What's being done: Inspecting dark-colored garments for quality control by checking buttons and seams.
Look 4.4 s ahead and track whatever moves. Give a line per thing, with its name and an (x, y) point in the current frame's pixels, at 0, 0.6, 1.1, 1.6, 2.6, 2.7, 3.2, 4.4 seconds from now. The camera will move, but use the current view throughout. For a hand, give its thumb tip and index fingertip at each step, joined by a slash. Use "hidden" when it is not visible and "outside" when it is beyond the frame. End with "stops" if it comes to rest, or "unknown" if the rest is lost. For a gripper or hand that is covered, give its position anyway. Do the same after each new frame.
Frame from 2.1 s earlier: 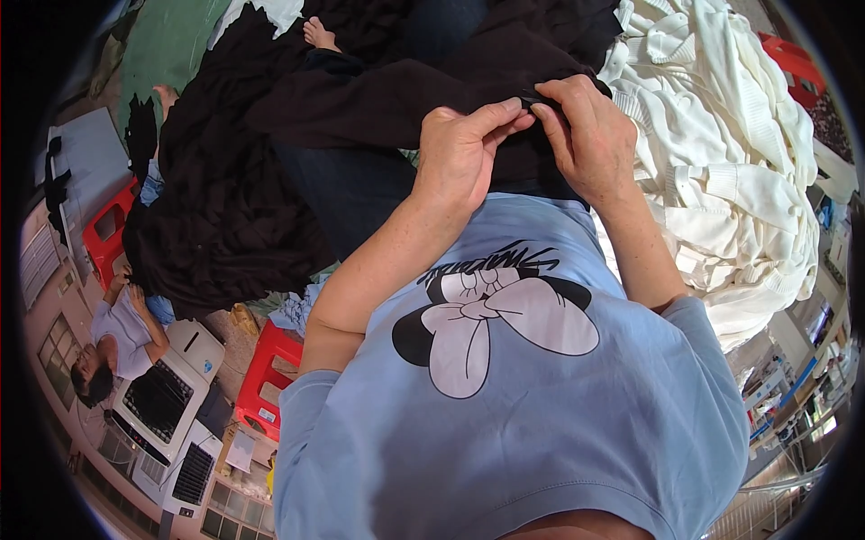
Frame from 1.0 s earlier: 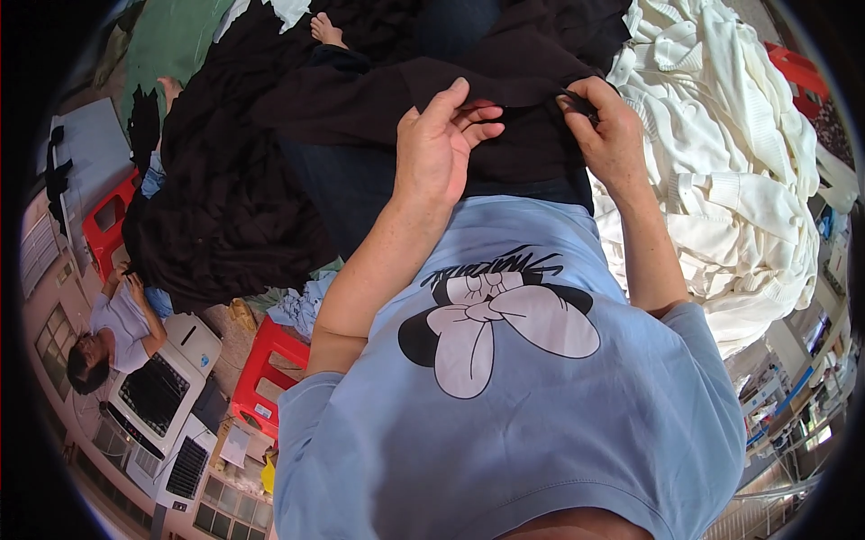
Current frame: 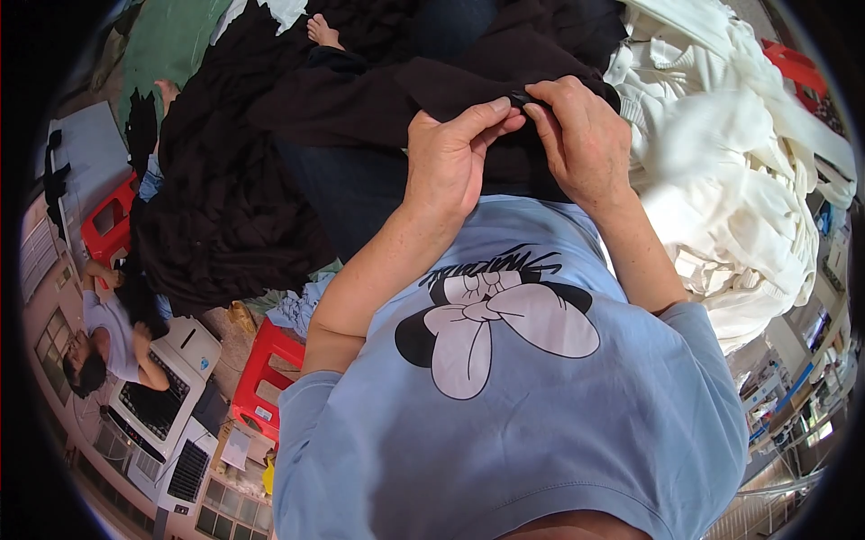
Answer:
small black thread snips: (527, 99) (539, 105) (542, 153) (542, 207) (497, 124) (501, 123) (506, 127) (512, 124)
dark brown knit cardigan: (459, 84) (453, 91) (455, 118) (402, 114) (232, 143) (232, 143) hidden hidden
left hand: (497, 101)/(507, 101) (488, 122)/(502, 109) (394, 215)/(406, 186) (491, 161)/(513, 164) (203, 113)/(208, 125) (233, 105)/(234, 111) outside outside
right hand: (531, 106)/(534, 89) (541, 110)/(545, 94) (560, 58)/(564, 51) (534, 172)/(522, 154) (481, 111)/(475, 101) (483, 110)/(477, 100) (489, 106)/(486, 95) (492, 101)/(492, 92)

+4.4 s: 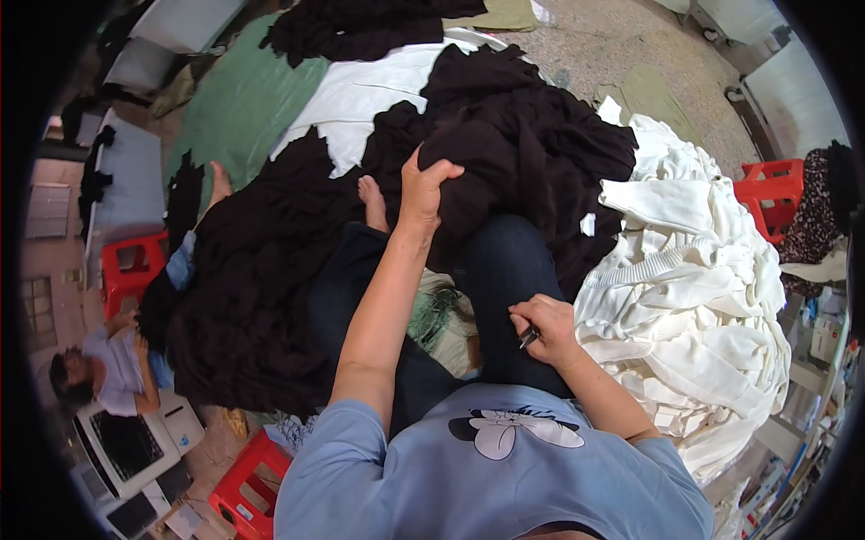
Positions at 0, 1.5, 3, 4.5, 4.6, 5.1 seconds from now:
small black thread snips: (528, 336) hidden (535, 226) (526, 248) (525, 248) (534, 245)
dark brown knit cardigan: (487, 162) (432, 369) (487, 350) (496, 344) stops
left hand: (457, 164)/(457, 140) (339, 424)/(340, 398) (493, 286)/(469, 269) (511, 254)/(510, 247) (511, 254)/(510, 246) (513, 253)/(496, 218)
right hand: (516, 315)/(517, 310) (529, 271)/(518, 252) (516, 228)/(516, 220) (529, 254)/(532, 244) (528, 254)/(531, 244) (520, 254)/(516, 228)

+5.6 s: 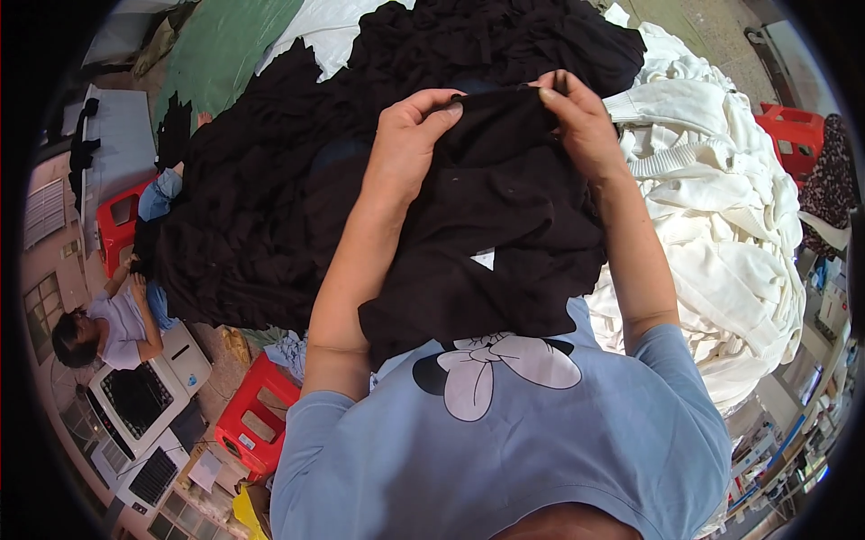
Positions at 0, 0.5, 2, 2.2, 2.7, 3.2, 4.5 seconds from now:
small black thread snips: (560, 84) (580, 99) (573, 148) (553, 110) (541, 111) (559, 107) (519, 105)
left hand: (457, 108)/(462, 101) (454, 105)/(469, 103) (512, 104)/(518, 102) (510, 102)/(517, 98) (516, 105)/(522, 102) (520, 107)/(526, 105) (496, 100)/(506, 102)
right hand: (543, 90)/(536, 89) (566, 105)/(559, 103) (545, 126)/(549, 114) (550, 116)/(558, 99) (538, 118)/(550, 109) (551, 107)/(553, 102) (521, 117)/(527, 102)

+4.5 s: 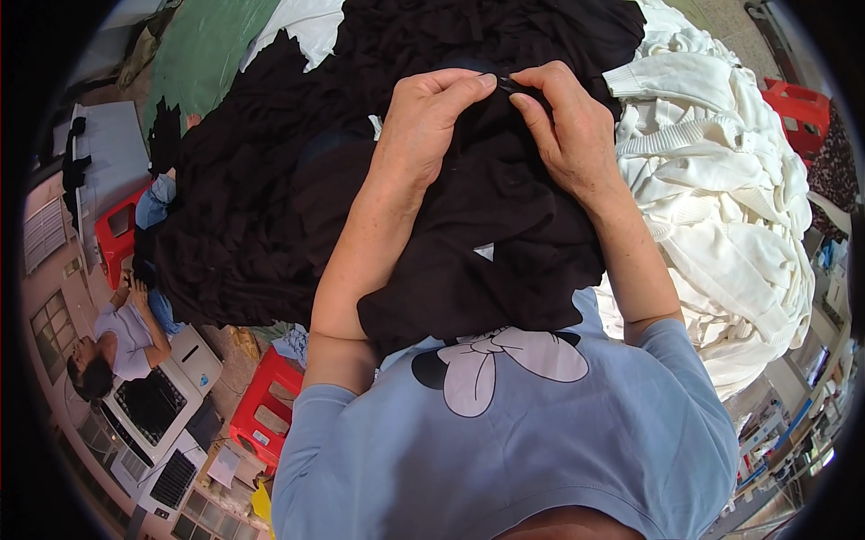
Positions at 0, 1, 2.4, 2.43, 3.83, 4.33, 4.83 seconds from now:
small black thread snips: (512, 85) (563, 72) (484, 117) (484, 118) (512, 118) (508, 116) (477, 109)
dark brown knit cardigan: (487, 213) (484, 214) (467, 225) stops
left hand: (487, 81)/(498, 81) (449, 123)/(449, 110) (460, 108)/(467, 111) (460, 109)/(468, 111) (462, 106)/(468, 112) (458, 104)/(462, 109) (448, 98)/(457, 100)
right hand: (516, 97)/(521, 81) (534, 76)/(535, 84) (487, 127)/(491, 111) (486, 127)/(490, 112) (490, 130)/(489, 113) (484, 125)/(488, 107) (478, 119)/(480, 100)

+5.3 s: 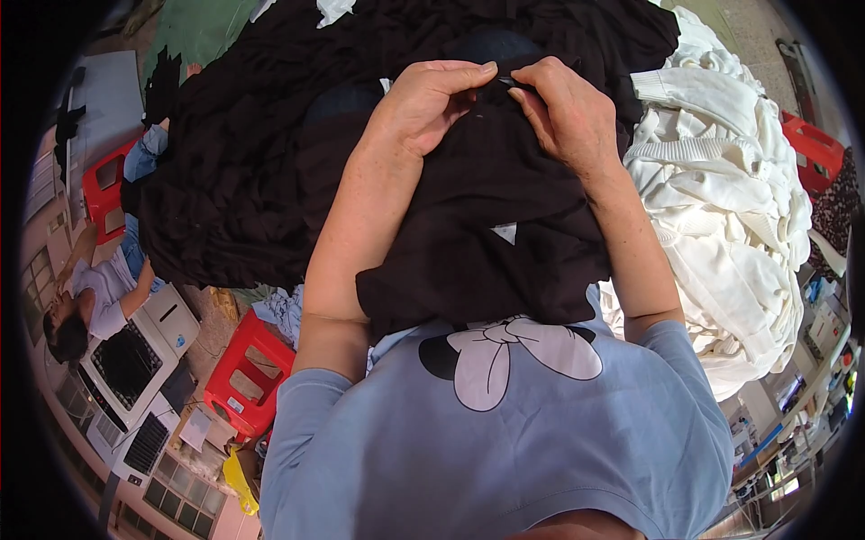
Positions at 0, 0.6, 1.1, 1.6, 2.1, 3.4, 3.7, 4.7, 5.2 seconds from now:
small black thread snips: (514, 82) (518, 85) (526, 86) (542, 90) (553, 81) (588, 165) (607, 159) (531, 192) (542, 179)
dark brown knit cardigan: (487, 202) (486, 204) (487, 203) (487, 203) (491, 202) (490, 188) (496, 188) (434, 189) (354, 184)
left hand: (482, 69)/(493, 73) (491, 72)/(499, 76) (490, 70)/(497, 76) (488, 69)/(496, 74) (499, 69)/(503, 75) (435, 37)/(446, 35) (493, 126)/(484, 64) (462, 34)/(461, 18) unknown
right hand: (514, 90)/(519, 75) (518, 95)/(522, 77) (521, 96)/(530, 82) (520, 95)/(527, 77) (529, 83)/(533, 65) (555, 181)/(565, 151) (580, 167)/(585, 146) (536, 178)/(518, 161) (530, 165)/(523, 158)

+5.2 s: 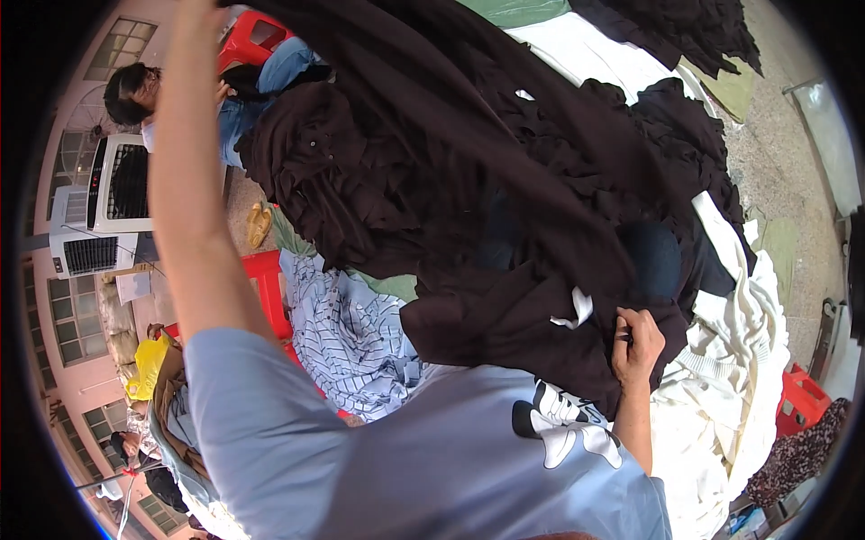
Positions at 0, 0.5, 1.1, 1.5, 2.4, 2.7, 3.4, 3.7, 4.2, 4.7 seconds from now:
small black thread snips: (623, 335) (623, 330) (639, 372) (663, 378) hidden hidden (732, 380) (714, 356) (723, 395) (698, 353)
dark brown knit cardigan: (527, 256) (511, 299) (547, 327) (518, 276) (562, 229) (524, 303) (539, 284) (582, 311) (571, 339) (600, 309)
left hand: outside (307, 0)/outside (496, 321)/(488, 299) (396, 84)/(413, 76) (245, 98)/(275, 79) (376, 282)/(374, 267) (450, 69)/(472, 61) (559, 253)/(571, 222) (472, 278)/(498, 275) (562, 336)/(591, 336)
right hand: (621, 321)/(622, 315) (616, 317)/(615, 306) (615, 370)/(631, 350) (640, 373)/(658, 356) (764, 275)/(760, 277) (692, 387)/(698, 379) (714, 374)/(707, 374) (704, 339)/(706, 336) (698, 383)/(703, 362) (685, 337)/(697, 329)

